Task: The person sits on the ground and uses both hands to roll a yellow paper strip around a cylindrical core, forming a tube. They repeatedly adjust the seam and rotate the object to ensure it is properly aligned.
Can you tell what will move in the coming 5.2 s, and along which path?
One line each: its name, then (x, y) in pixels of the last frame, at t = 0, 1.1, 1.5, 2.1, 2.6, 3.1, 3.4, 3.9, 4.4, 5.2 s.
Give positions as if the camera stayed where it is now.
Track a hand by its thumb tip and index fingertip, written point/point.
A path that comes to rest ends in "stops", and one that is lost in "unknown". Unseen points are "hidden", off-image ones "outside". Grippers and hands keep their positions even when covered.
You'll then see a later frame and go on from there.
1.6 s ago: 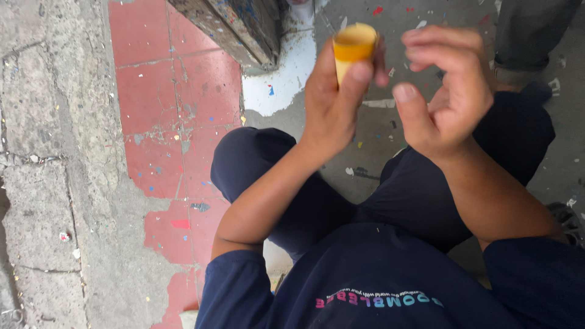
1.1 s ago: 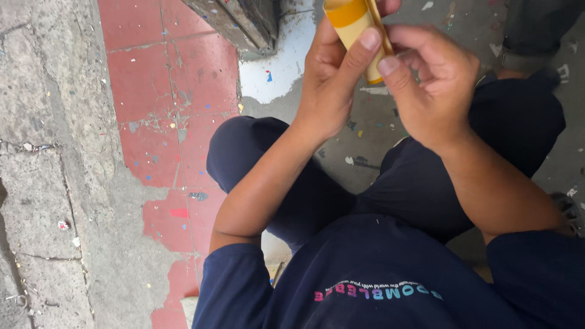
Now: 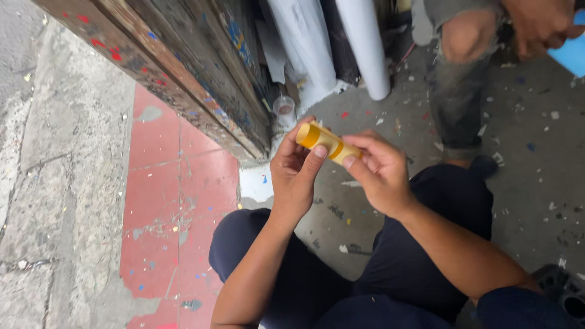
rolled yellow and cream paper tube: (329, 144) (348, 144) (374, 119) (415, 136) (397, 118) (346, 175) (336, 174) (352, 173) (333, 173) (330, 171)
left hand: (322, 147)/(311, 116) (346, 155)/(337, 132) (329, 144)/(310, 102) (349, 299)/(378, 279) (344, 242)/(326, 261) (379, 180)/(368, 145) (371, 172)/(365, 149) (368, 180)/(371, 162) (364, 171)/(362, 153) (361, 168)/(358, 154)
right hand: (349, 156)/(345, 138) (346, 161)/(346, 152) (367, 137)/(361, 129) (416, 122)/(401, 122) (394, 129)/(382, 123) (342, 183)/(350, 167) (341, 181)/(349, 170) (352, 192)/(348, 177) (337, 184)/(340, 173) (333, 189)/(338, 174)

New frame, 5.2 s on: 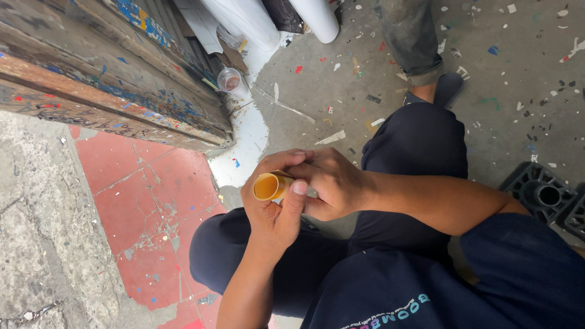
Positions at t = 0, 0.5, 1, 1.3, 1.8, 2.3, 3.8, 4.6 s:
rolled yellow and cream paper tube: (276, 186) (276, 186) (275, 186) (292, 144) (287, 149) (274, 142) (282, 148) (265, 137)
left hand: (305, 180)/(300, 160) (305, 180)/(300, 161) (305, 178)/(299, 159) (290, 178)/(279, 144) (284, 164)/(277, 138) (263, 153)/(259, 127) (286, 160)/(281, 137) (256, 147)/(266, 123)
right hand: (288, 199)/(288, 182) (290, 198)/(287, 183) (291, 198)/(290, 183) (290, 172)/(291, 155) (289, 176)/(292, 161) (287, 164)/(285, 144) (302, 163)/(305, 124) (311, 151)/(321, 103)

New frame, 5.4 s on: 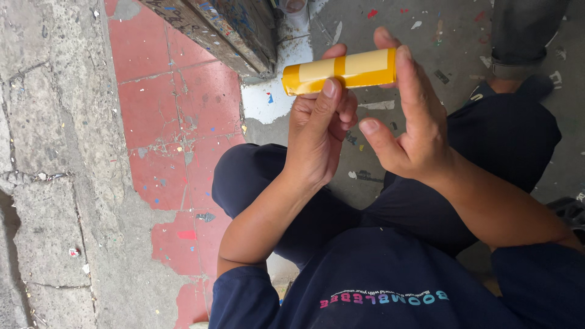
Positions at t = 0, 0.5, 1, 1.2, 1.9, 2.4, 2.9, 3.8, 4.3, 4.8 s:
rolled yellow and cream paper tube: (340, 71) (358, 95) (355, 100) (363, 100) (369, 103) (367, 94) (361, 82) (368, 82) (371, 88) (372, 88)
left hand: (329, 83)/(343, 52) (367, 114)/(361, 85) (361, 109)/(362, 96) (374, 113)/(372, 95) (372, 116)/(366, 82) (374, 112)/(357, 84) (365, 104)/(351, 66) (361, 100)/(348, 60) (363, 103)/(352, 59) (362, 104)/(347, 59)
right hand: (370, 117)/(407, 52) (381, 101)/(378, 71) (370, 116)/(361, 90) (363, 119)/(364, 96) (407, 107)/(355, 109) (370, 117)/(387, 80) (375, 108)/(384, 73) (390, 98)/(392, 71) (388, 110)/(399, 79) (387, 110)/(398, 80)

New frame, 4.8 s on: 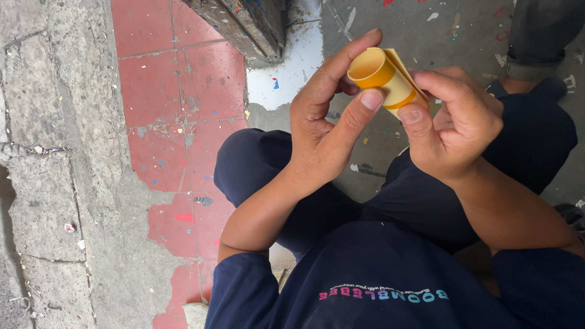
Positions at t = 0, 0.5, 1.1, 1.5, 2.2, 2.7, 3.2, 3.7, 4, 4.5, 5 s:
rolled yellow and cream paper tube: (388, 82) (387, 81) (389, 82) (393, 79) (395, 73) (397, 70) (395, 65) (395, 69) (390, 73) (388, 80) (386, 78)
left hand: (378, 99)/(365, 49) (382, 99)/(367, 52) (376, 96)/(360, 55) (374, 96)/(349, 43) (398, 108)/(386, 55) (404, 111)/(389, 70) (393, 101)/(386, 70) (393, 104)/(390, 78) (382, 97)/(379, 69) (382, 106)/(372, 64) (374, 98)/(373, 56)
right hand: (402, 107)/(416, 76) (401, 106)/(414, 75) (400, 109)/(417, 78) (406, 103)/(422, 72) (410, 100)/(424, 67) (419, 91)/(427, 64) (404, 99)/(423, 62) (406, 101)/(424, 66) (400, 106)/(419, 68) (398, 108)/(418, 75) (394, 109)/(413, 73)

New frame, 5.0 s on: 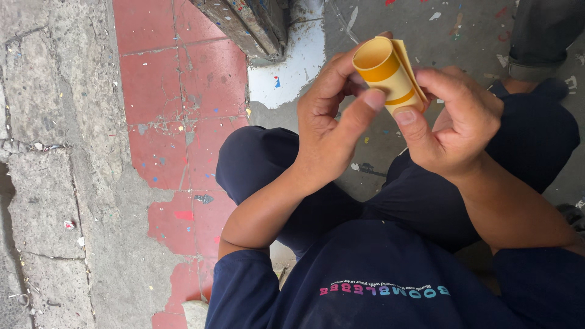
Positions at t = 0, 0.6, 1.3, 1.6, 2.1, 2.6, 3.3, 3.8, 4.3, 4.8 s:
rolled yellow and cream paper tube: (389, 75) (390, 75) (379, 80) (341, 104) (341, 107) (344, 100) (347, 96) (347, 100) (343, 104) (344, 109)
left hand: (378, 95)/(377, 53) (376, 93)/(379, 54) (375, 107)/(378, 61) (376, 108)/(394, 80) (376, 114)/(391, 104) (378, 105)/(389, 95) (379, 102)/(388, 88) (380, 105)/(391, 92) (378, 108)/(387, 97) (375, 113)/(386, 104)
right hand: (397, 106)/(416, 71) (396, 99)/(417, 67) (389, 101)/(405, 73) (366, 129)/(366, 103) (359, 134)/(361, 114) (357, 129)/(357, 107) (357, 127)/(352, 98) (358, 129)/(353, 101) (357, 132)/(353, 106) (360, 138)/(355, 105)

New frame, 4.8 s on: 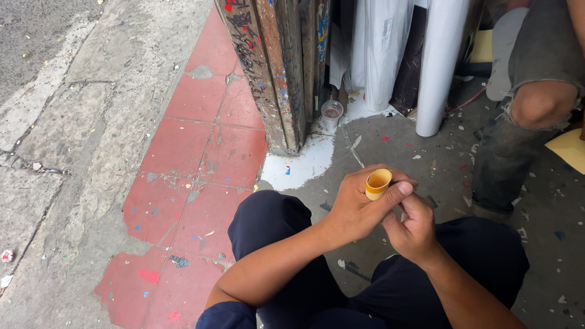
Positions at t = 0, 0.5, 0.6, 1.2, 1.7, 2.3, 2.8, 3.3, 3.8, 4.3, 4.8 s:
rolled yellow and cream paper tube: (378, 185) (401, 176) (400, 177) (405, 188) (415, 190) (407, 192) (414, 188) (410, 187) (409, 187) (407, 181) (406, 189)
left hand: (406, 187)/(410, 187) (396, 177)/(401, 158) (397, 178)/(400, 157) (410, 194)/(412, 175) (405, 188)/(404, 168) (408, 194)/(411, 178) (407, 189)/(403, 156) (413, 194)/(409, 168) (404, 187)/(402, 170) (412, 197)/(407, 166) (417, 202)/(416, 173)
right hand: (380, 210)/(379, 187) (407, 191)/(405, 175) (407, 193)/(403, 176) (394, 211)/(382, 196) (391, 198)/(390, 186) (381, 202)/(385, 202) (391, 197)/(392, 181) (392, 192)/(401, 183) (394, 202)/(397, 184) (394, 186)/(404, 172) (391, 190)/(404, 179)

